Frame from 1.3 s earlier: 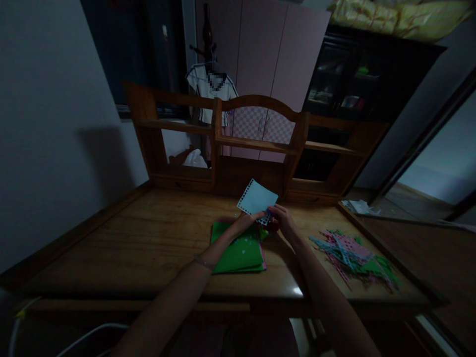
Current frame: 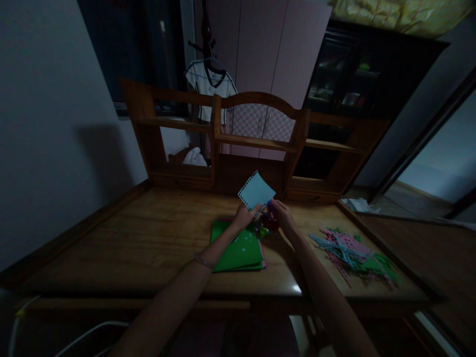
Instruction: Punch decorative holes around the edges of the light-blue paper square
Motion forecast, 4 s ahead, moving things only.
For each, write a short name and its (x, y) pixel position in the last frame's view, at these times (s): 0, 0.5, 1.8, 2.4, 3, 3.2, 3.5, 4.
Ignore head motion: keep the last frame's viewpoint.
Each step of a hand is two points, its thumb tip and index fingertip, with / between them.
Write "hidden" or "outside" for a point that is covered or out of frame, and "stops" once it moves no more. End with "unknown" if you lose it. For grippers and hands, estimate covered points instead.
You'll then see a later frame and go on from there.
light-blue paper square: (257, 191) (259, 190) (262, 191) (264, 192) (266, 191) (265, 191) (261, 188) (253, 185)
purple craft punch: (270, 205) (265, 207) (266, 205) (263, 206) (265, 207) (266, 207) (266, 206) (286, 201)
left hand: (261, 205)/(262, 201) (260, 203)/(260, 209) (259, 202)/(258, 210) (261, 204)/(260, 211) (262, 205)/(261, 212) (262, 204)/(263, 211) (259, 202)/(260, 210) (252, 198)/(253, 209)
right hand: (273, 203)/(270, 206) (268, 207)/(266, 208) (269, 205)/(268, 206) (267, 206)/(267, 209) (268, 205)/(269, 210) (268, 204)/(270, 210) (267, 203)/(267, 207) (293, 196)/(285, 197)

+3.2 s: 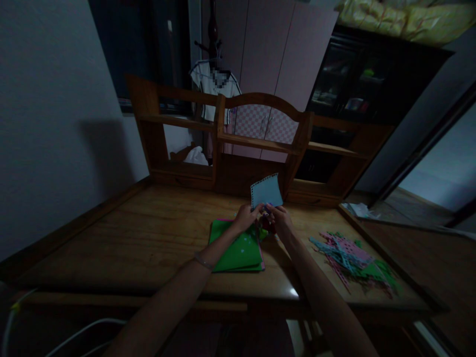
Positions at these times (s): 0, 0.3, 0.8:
light-blue paper square: (266, 192) (263, 189) (254, 185)
purple craft punch: (267, 208) (267, 207) (287, 203)
left hand: (263, 205)/(263, 213) (260, 203)/(260, 211) (253, 199)/(254, 210)
right hand: (269, 206)/(271, 211) (268, 204)/(267, 208) (295, 198)/(286, 199)

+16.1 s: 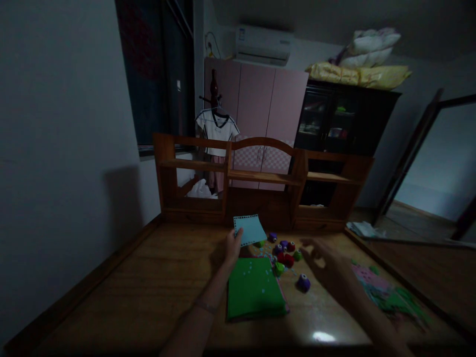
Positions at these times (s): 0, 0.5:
left hand: (244, 230)/(244, 231) (254, 234)/(250, 229)
right hand: (300, 262)/(298, 253) (279, 267)/(278, 262)

